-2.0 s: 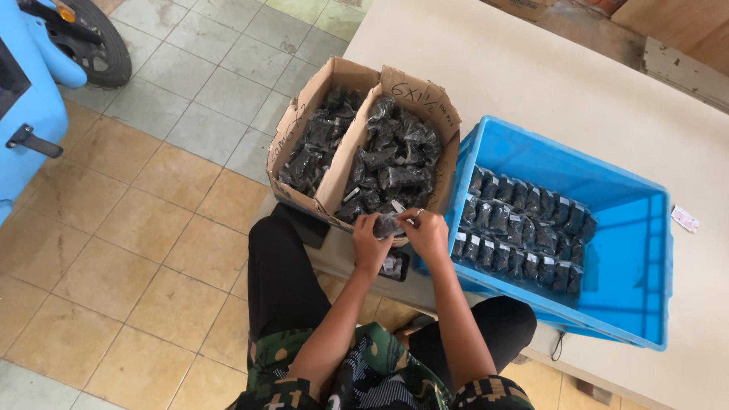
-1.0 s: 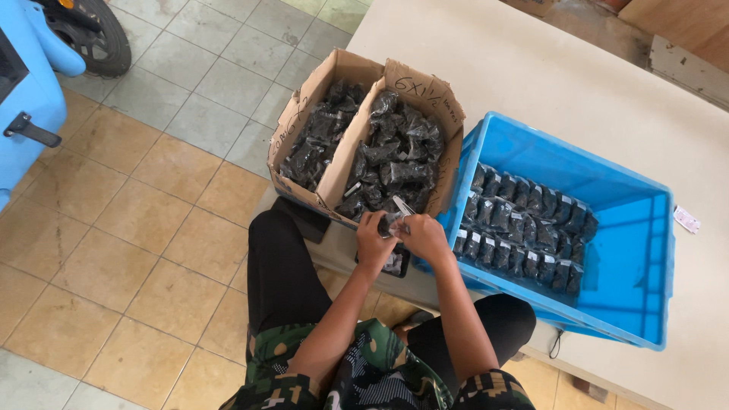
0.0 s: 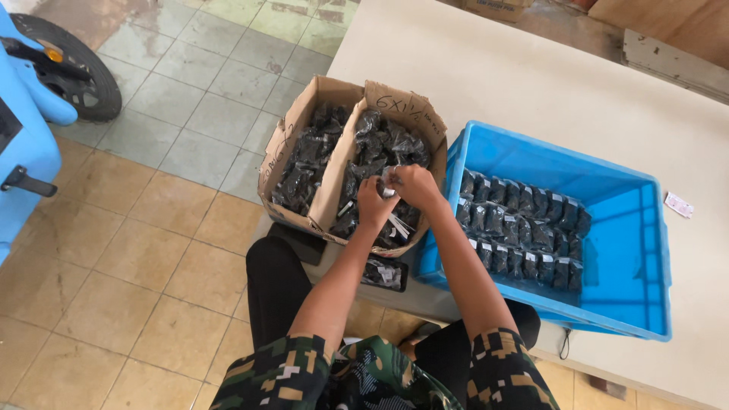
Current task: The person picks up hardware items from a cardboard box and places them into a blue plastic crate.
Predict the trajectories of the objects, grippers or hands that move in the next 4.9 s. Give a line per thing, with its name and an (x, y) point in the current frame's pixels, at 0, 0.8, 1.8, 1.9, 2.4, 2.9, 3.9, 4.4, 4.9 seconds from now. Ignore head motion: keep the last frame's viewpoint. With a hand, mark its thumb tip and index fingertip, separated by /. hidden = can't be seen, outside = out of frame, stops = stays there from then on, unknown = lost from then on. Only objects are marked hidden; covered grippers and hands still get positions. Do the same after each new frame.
small clear bag of black screws with white label: (387, 184) (391, 199) (382, 216) (385, 209) (388, 220) (384, 230) stops
left hand: (394, 193)/(383, 184) (391, 197)/(388, 180) (376, 197)/(376, 201) (378, 195)/(372, 207) (381, 213)/(380, 210) (387, 221)/(382, 217) (379, 224)/(376, 222) (380, 212)/(380, 218) (383, 214)/(387, 213)
right hand: (388, 190)/(393, 182) (404, 189)/(400, 189) (396, 200)/(394, 200) (394, 198)/(392, 200) (400, 204)/(395, 203) (392, 224)/(390, 210) (400, 213)/(395, 207) (397, 222)/(394, 215) (393, 216)/(393, 215)

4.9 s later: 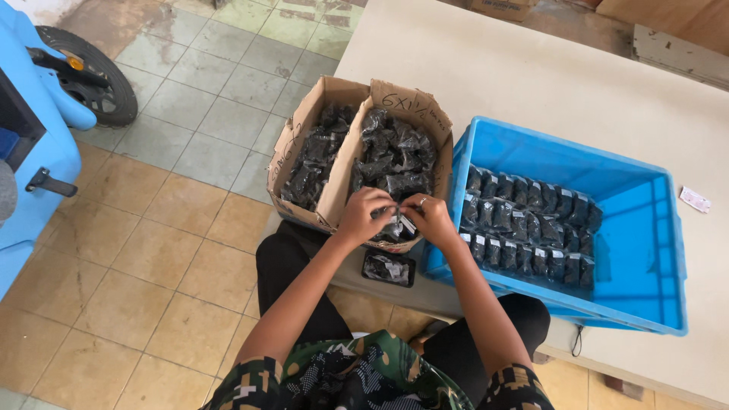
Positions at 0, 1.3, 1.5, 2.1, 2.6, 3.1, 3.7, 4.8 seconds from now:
small clear bag of black screws with white label: (394, 222) (394, 182) (396, 187) (404, 215) (407, 216) (408, 217) (412, 223) (413, 224)
silver and blue stapler: (408, 225) (426, 200) (427, 198) (432, 192) (433, 198) (428, 199) (435, 204) (442, 209)
left hand: (392, 207)/(396, 205) (392, 170)/(390, 174) (394, 178)/(391, 183) (403, 198)/(400, 202) (411, 204)/(408, 208) (410, 207)/(406, 211) (415, 218)/(411, 220) (419, 217)/(416, 220)
right hand: (401, 209)/(401, 208) (396, 221)/(402, 213) (438, 189)/(426, 191) (448, 183)/(422, 187) (458, 187)/(431, 198) (451, 180)/(425, 191) (460, 187)/(430, 205) (474, 190)/(445, 206)

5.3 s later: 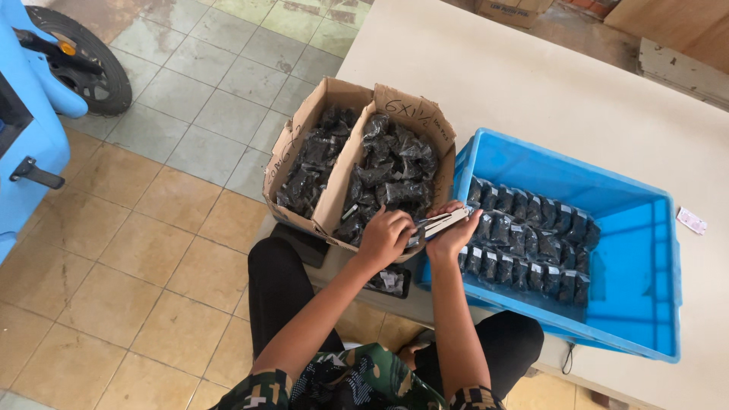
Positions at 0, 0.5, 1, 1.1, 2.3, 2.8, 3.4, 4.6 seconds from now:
small clear bag of black screws with white label: (412, 233) (406, 231) (401, 234) (401, 235) (365, 207) (363, 186) (361, 178) (354, 185)
silver and blue stapler: (444, 222) (463, 230) (462, 235) (462, 237) (448, 249) (447, 265) (431, 238) (398, 188)
left hand: (415, 226)/(412, 229) (405, 221)/(404, 224) (401, 227)/(399, 230) (401, 229)/(399, 232) (359, 203)/(359, 204) (359, 182)/(358, 183) (367, 174)/(360, 170) (394, 191)/(386, 179)
right hand: (483, 210)/(449, 213) (496, 217)/(471, 222) (498, 221)/(469, 233) (498, 222)/(468, 234) (467, 241)/(458, 239) (468, 255)/(459, 251) (447, 222)/(441, 218) (404, 198)/(405, 197)

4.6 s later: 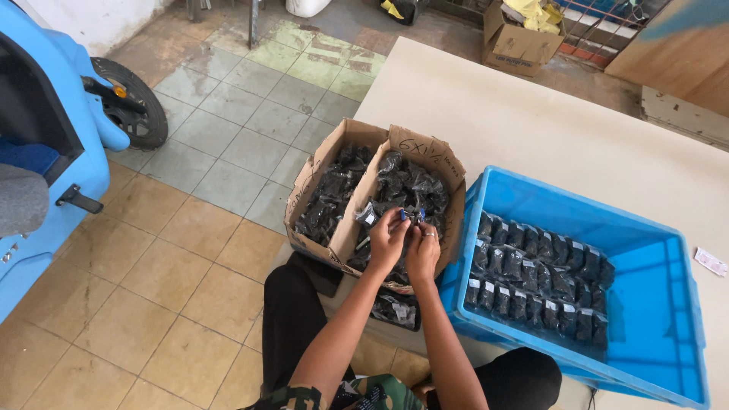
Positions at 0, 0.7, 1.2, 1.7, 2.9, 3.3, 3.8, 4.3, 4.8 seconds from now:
silver and blue stapler: (412, 218) (425, 223) (428, 240) (424, 247) (408, 235) (415, 246) (425, 228) stops
left hand: (408, 220)/(401, 209) (407, 229)/(400, 219) (410, 267)/(405, 250) (418, 281)/(406, 266) (406, 253)/(404, 272) (402, 248)/(399, 272) (364, 249)/(362, 245) (362, 242)/(363, 245) (374, 236)/(370, 239)
right hand: (417, 227)/(419, 227) (442, 228)/(436, 221) (453, 224)/(440, 221) (436, 227)/(426, 224) (407, 266)/(407, 230) (407, 249)/(420, 234) (423, 236)/(430, 228) (419, 239)/(435, 235) (420, 237)/(436, 231)

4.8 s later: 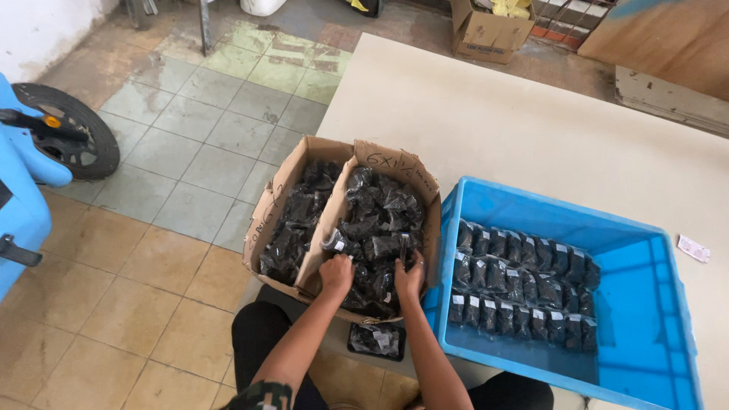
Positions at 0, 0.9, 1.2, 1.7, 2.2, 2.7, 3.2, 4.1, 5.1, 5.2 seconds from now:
silver and blue stapler: (403, 256) (397, 272) stops
small green staple box: hidden (375, 265) (374, 271) (365, 258) (375, 267) (365, 268) (363, 268) (377, 272) (362, 277) (362, 277)
left hand: (349, 263)/(345, 267) (378, 261)/(377, 252) (368, 263)/(372, 254) (362, 258)/(358, 242) (375, 271)/(369, 251) (365, 266)/(360, 250) (373, 282)/(361, 252) (380, 283)/(366, 252) (370, 281)/(352, 261) (369, 281)/(353, 262)
right hand: (398, 260)/(415, 251) (387, 278)/(383, 271) (382, 285)/(382, 289) (377, 271)/(386, 257) (378, 272)/(381, 258) (375, 278)/(379, 268) (381, 272)/(378, 270) (386, 274)/(385, 258) (370, 292)/(381, 276) (369, 292)/(378, 276)

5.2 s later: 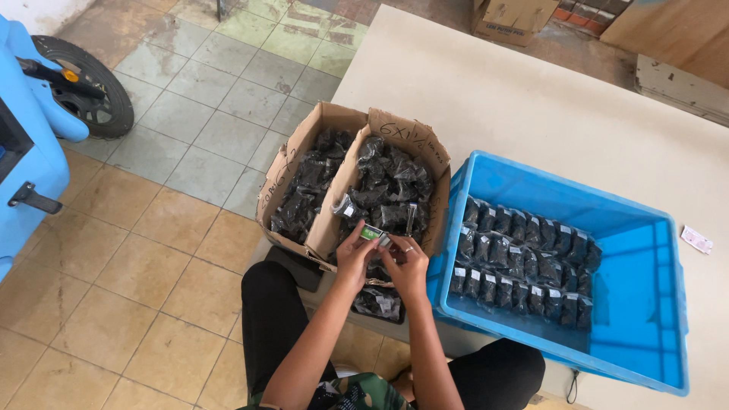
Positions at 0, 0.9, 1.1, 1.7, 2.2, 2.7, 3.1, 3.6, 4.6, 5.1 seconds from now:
silver and blue stapler: (410, 221) (410, 221) (410, 221) (410, 221) (410, 221) (400, 221) (392, 221) (383, 221) (378, 281) (383, 279)
small green staple box: (372, 235) (365, 238) (354, 238) (344, 242) (337, 246) (330, 250) stops
strip of staples: (385, 243) (415, 249) (422, 259) (417, 252) hidden hidden hidden hidden hidden hidden
left hand: (378, 241)/(363, 223) (373, 248)/(357, 224) (360, 244)/(349, 227) (341, 254)/(347, 240) (339, 247)/(337, 240) (367, 243)/(364, 236) (379, 246)/(379, 242) (383, 212)/(384, 215) (394, 232)/(401, 230) (397, 237)/(402, 242)
right hand: (379, 249)/(388, 235) (417, 251)/(419, 241) (424, 259)/(425, 249) (422, 253)/(423, 243) (403, 226)/(412, 230) (398, 242)/(410, 241) (402, 244)/(409, 241) (391, 249)/(391, 236) (389, 247)/(397, 232) (397, 250)/(397, 242)

